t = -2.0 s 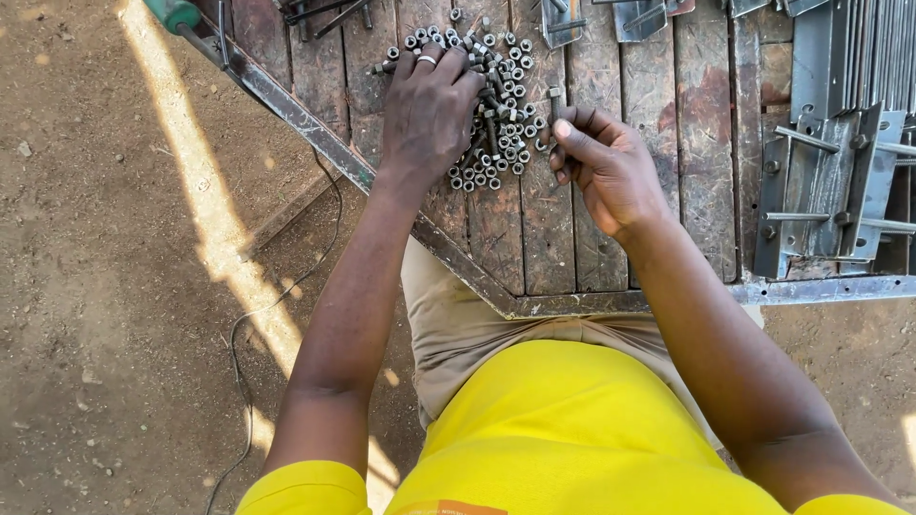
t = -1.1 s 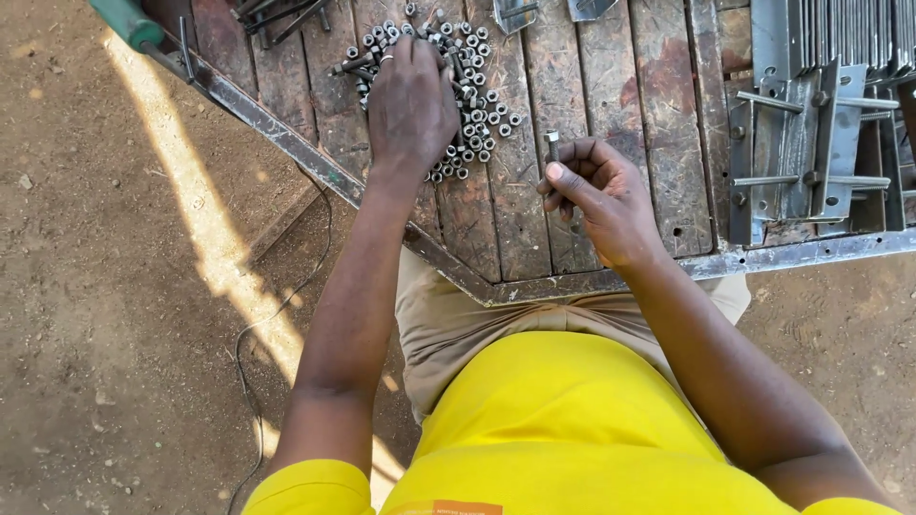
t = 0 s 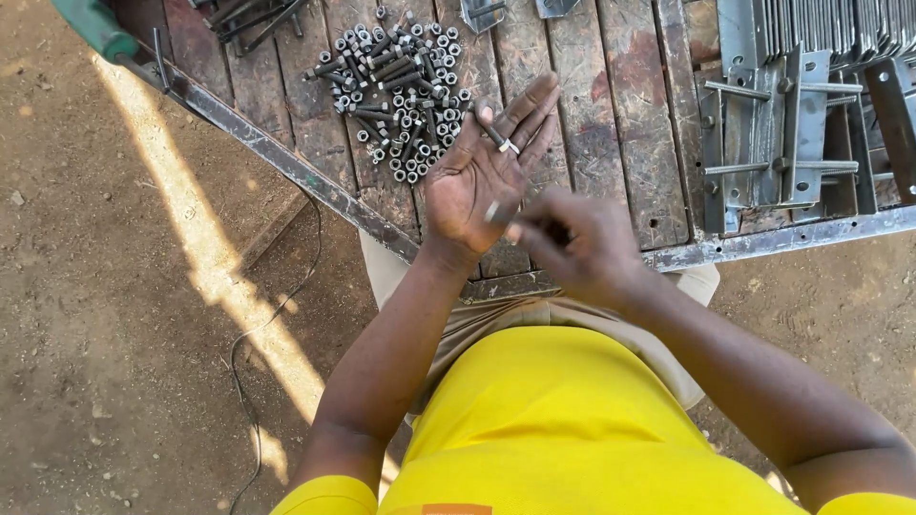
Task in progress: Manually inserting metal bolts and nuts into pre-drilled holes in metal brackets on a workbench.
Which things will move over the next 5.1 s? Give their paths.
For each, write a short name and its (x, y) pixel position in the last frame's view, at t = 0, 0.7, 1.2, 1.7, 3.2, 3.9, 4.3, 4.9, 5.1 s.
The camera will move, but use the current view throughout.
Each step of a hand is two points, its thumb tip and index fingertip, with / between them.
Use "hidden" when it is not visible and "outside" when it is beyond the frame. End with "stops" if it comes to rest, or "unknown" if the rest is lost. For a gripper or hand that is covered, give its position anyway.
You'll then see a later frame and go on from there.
grey steel angle bracket: (806, 127) (806, 127) (806, 127) (806, 127) (547, 133) stops
galvanized angle bracket: (717, 154) (717, 154) (717, 154) (722, 118) (645, 100) stops
steel hex bolt: (504, 217) hidden hidden (819, 175) (593, 188) (581, 179) (575, 181) (563, 191) (563, 191)
steel hex bolt: (490, 129) (551, 137) (702, 160) (773, 167) hidden hidden hidden (586, 102) (562, 89)
left hand: (475, 115)/(511, 97) (542, 108)/(566, 112) (690, 143)/(697, 124) (732, 142)/(701, 145) (515, 192)/(536, 164) (536, 191)/(540, 185) (539, 190)/(539, 190) (535, 187)/(531, 189) (530, 189)/(528, 192)
right hand: (531, 204)/(540, 208) (616, 159)/(615, 160) (681, 170)/(678, 164) (750, 183)/(763, 176) (603, 194)/(597, 188) (578, 201)/(586, 179) (584, 194)/(587, 180) (605, 96)/(599, 94) (569, 70)/(576, 74)

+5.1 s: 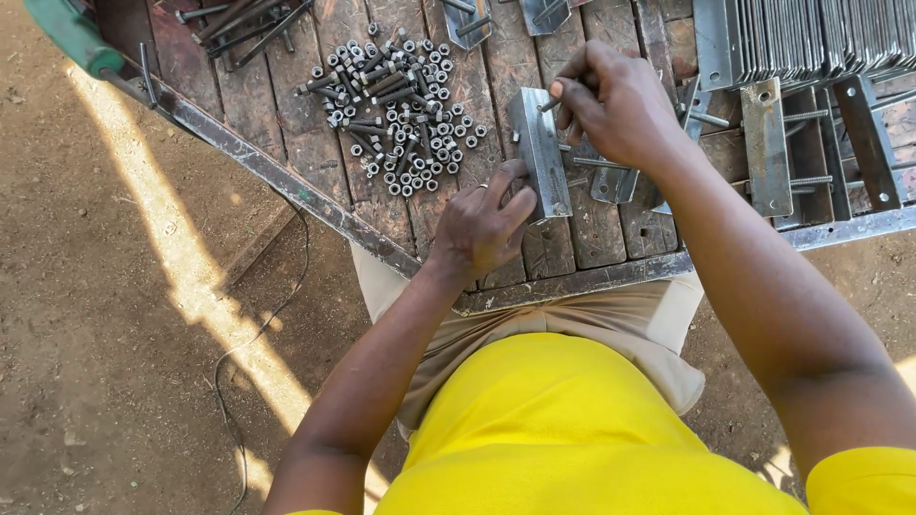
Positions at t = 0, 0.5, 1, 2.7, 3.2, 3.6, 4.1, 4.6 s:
galvanized angle bracket: (614, 177) (614, 177) (614, 177) (614, 177) (614, 177) (611, 146) (557, 182) (544, 190)
left hand: (521, 202)/(520, 205) (523, 202)/(514, 203) (524, 207)/(514, 200) (481, 160)/(484, 158) (499, 181)/(511, 168) (515, 189)/(513, 182) (415, 121)/(415, 118) (426, 142)/(414, 130)
right hand: (556, 86)/(563, 90) (537, 80)/(544, 74) (536, 101)/(534, 112) outside (666, 117)/(673, 108) (631, 145)/(637, 133) (580, 175)/(579, 159) (558, 182)/(564, 166)

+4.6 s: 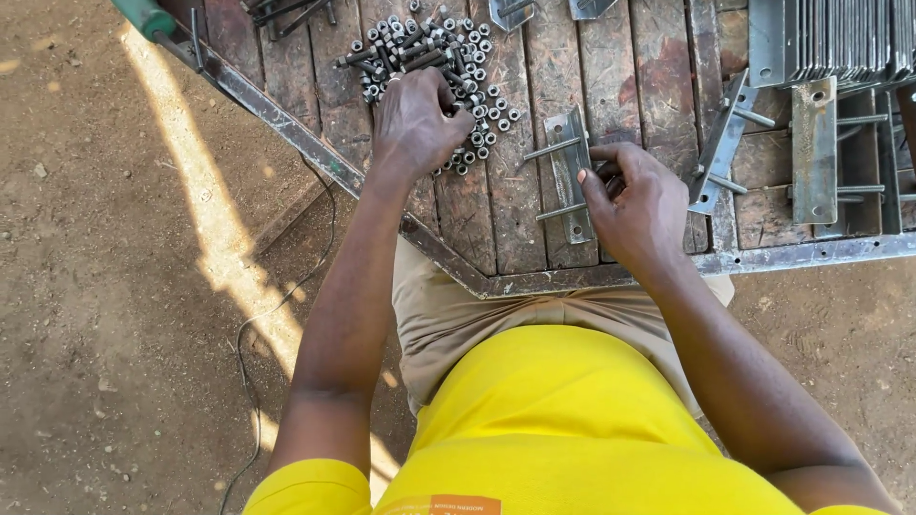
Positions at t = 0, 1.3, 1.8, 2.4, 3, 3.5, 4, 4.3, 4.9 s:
galvanized angle bracket: (571, 176) (567, 151) stops
steel hex bolt: hidden (593, 141) (591, 172) (552, 171) (527, 189) (588, 152) (530, 211) (554, 198) (588, 177)
steel hex bolt: hidden (529, 163) (551, 213) (525, 210) (504, 207) (556, 161) (507, 228) (525, 205) (570, 178)
small hex nut: hidden (596, 126) (612, 172) (563, 176) (521, 179) (586, 141) (521, 202) (548, 170) (562, 167)
left hand: (457, 123)/(446, 111) (536, 154)/(542, 138) (556, 177)/(560, 151) (539, 161)/(548, 153) (418, 127)/(532, 94) (423, 127)/(551, 103) (438, 110)/(565, 95) (447, 113)/(568, 101) (458, 123)/(576, 108)
right hand: (587, 172)/(594, 156) (573, 167)/(554, 162) (577, 177)/(587, 161) (553, 192)/(543, 198) (518, 226)/(515, 240) (578, 178)/(570, 206) (542, 222)/(535, 250) (563, 206)/(549, 238) (584, 191)/(600, 208)

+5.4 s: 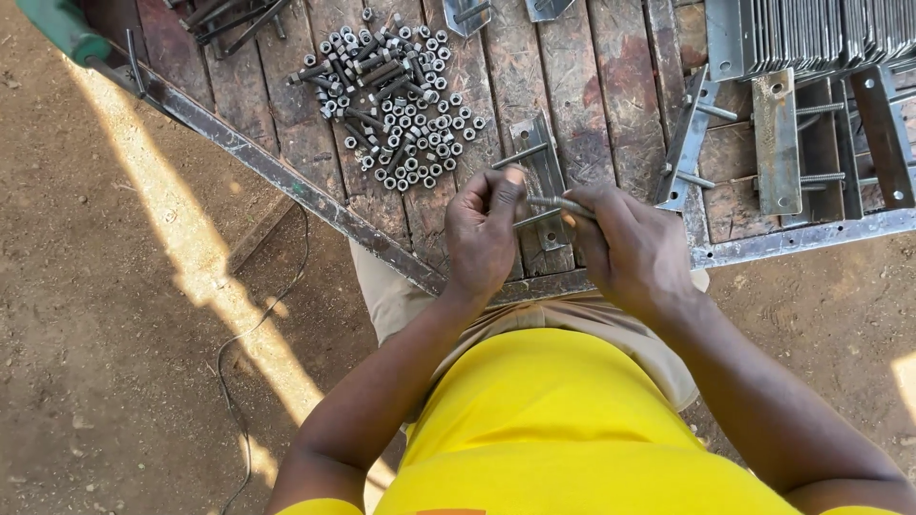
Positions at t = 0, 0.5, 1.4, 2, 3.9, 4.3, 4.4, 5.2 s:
galvanized angle bracket: (541, 179) (536, 139) (541, 191) (515, 154) hidden (512, 1) stops
steel hex bolt: (551, 202) (614, 155) (581, 135) (517, 81) hidden hidden hidden hidden
steel hex bolt: (575, 209) (656, 162) (598, 132) (547, 227) hidden hidden hidden hidden
left hand: (520, 180)/(533, 184) (568, 167)/(546, 177) (529, 169)/(550, 188) (481, 143)/(494, 140) (478, 148)/(516, 171) (480, 164)/(495, 154) (456, 145)/(467, 135) (376, 113)/(376, 97)
right hand: (581, 213)/(580, 200) (640, 167)/(640, 163) (577, 147)/(601, 133) (561, 231)/(568, 226) unknown

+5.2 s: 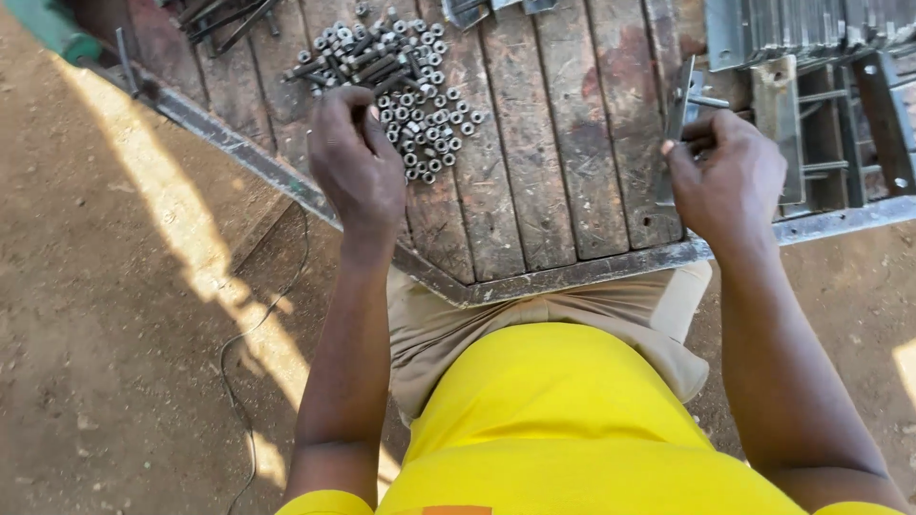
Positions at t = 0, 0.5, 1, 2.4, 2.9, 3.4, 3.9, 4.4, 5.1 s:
bluish steel angle bracket: (680, 126) (516, 145) (500, 154) (518, 139) (533, 154) (521, 153) (534, 189) (518, 144) (528, 145)
steel hex bolt: hidden hidden hidden (554, 144) (611, 133) (591, 103) (558, 126) (528, 75) (501, 91)
steel hex bolt: hidden hidden hidden (483, 139) (655, 129) (634, 90) (573, 106) (530, 215) (553, 208)
left hand: (371, 113)/(371, 97) (393, 174)/(389, 168) (393, 164)/(391, 157) (463, 138)/(462, 121) (531, 143)/(502, 133) (504, 149)/(517, 137) (536, 169)/(549, 159) (506, 140)/(515, 120) (516, 140)/(508, 129)
right hand: (662, 144)/(679, 139) (543, 165)/(543, 157) (501, 176)/(510, 167) (548, 168)/(541, 164) (639, 147)/(642, 145) (625, 109)/(641, 110) (575, 129)/(597, 110) (553, 217)/(573, 211) (553, 193)/(560, 186)

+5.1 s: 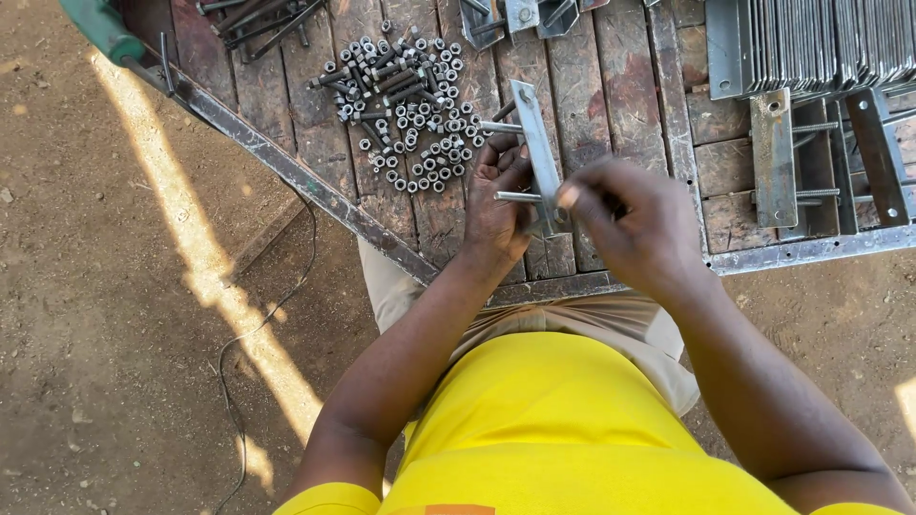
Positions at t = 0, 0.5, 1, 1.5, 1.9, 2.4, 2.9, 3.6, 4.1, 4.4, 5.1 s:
bluish steel angle bracket: (538, 154) (549, 116) hidden hidden hidden hidden hidden hidden hidden hidden hidden
steel hex bolt: (515, 103) (507, 76) hidden hidden hidden hidden hidden hidden hidden hidden hidden
steel hex bolt: (560, 213) (548, 184) hidden hidden hidden hidden hidden hidden hidden hidden hidden
steel hex bolt: hidden hidden hidden hidden hidden (506, 135) (509, 180) (515, 164) (523, 155) (564, 132) (832, 172)
steel hex bolt: hidden hidden hidden hidden hidden hidden hidden hidden hidden (527, 136) (786, 153)
left hand: (527, 150)/(520, 140) (526, 124)/(523, 107) (535, 173)/(547, 158) (526, 192)/(537, 182) (419, 111)/(425, 80) (502, 145)/(499, 136) (413, 118)/(519, 99) (435, 158)/(433, 151) (393, 121)/(401, 107) (520, 130)/(515, 122) (794, 138)/(776, 134)
right hand: (560, 199)/(567, 192) (565, 169)/(565, 128) outside unknown

